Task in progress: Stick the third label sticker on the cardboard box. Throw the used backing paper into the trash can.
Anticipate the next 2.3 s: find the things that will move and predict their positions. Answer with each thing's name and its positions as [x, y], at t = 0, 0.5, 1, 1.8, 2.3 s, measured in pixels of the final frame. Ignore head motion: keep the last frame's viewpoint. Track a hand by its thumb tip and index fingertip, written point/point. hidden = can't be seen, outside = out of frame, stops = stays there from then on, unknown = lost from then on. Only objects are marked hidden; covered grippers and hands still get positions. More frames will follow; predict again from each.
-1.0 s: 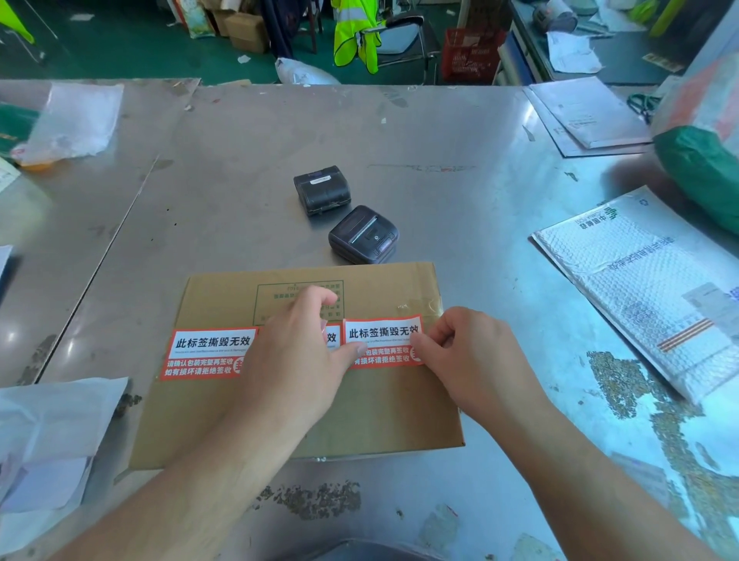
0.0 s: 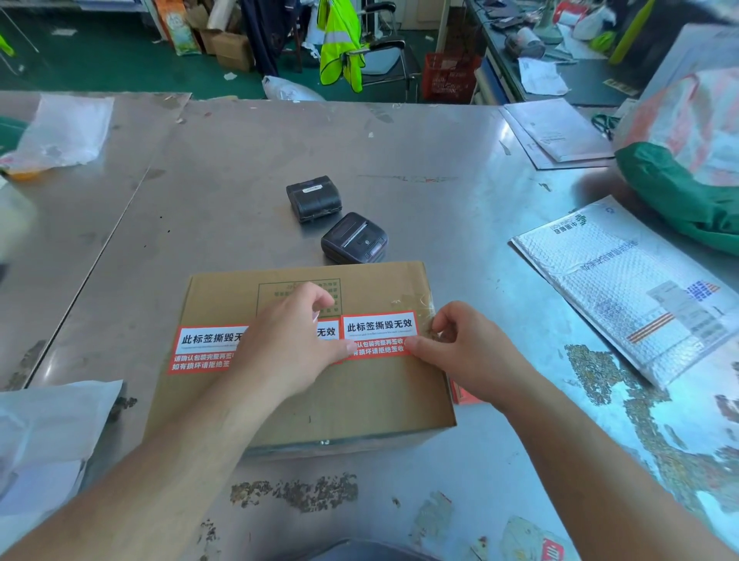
crumpled white backing paper: hidden [293, 310] [264, 355] outside outside
left hand: [356, 341]/[332, 300] [333, 298]/[320, 297] [255, 374]/[266, 295] outside outside
right hand: [406, 336]/[437, 336] [420, 318]/[438, 336] [367, 323]/[374, 337] [117, 427]/[138, 435] outside

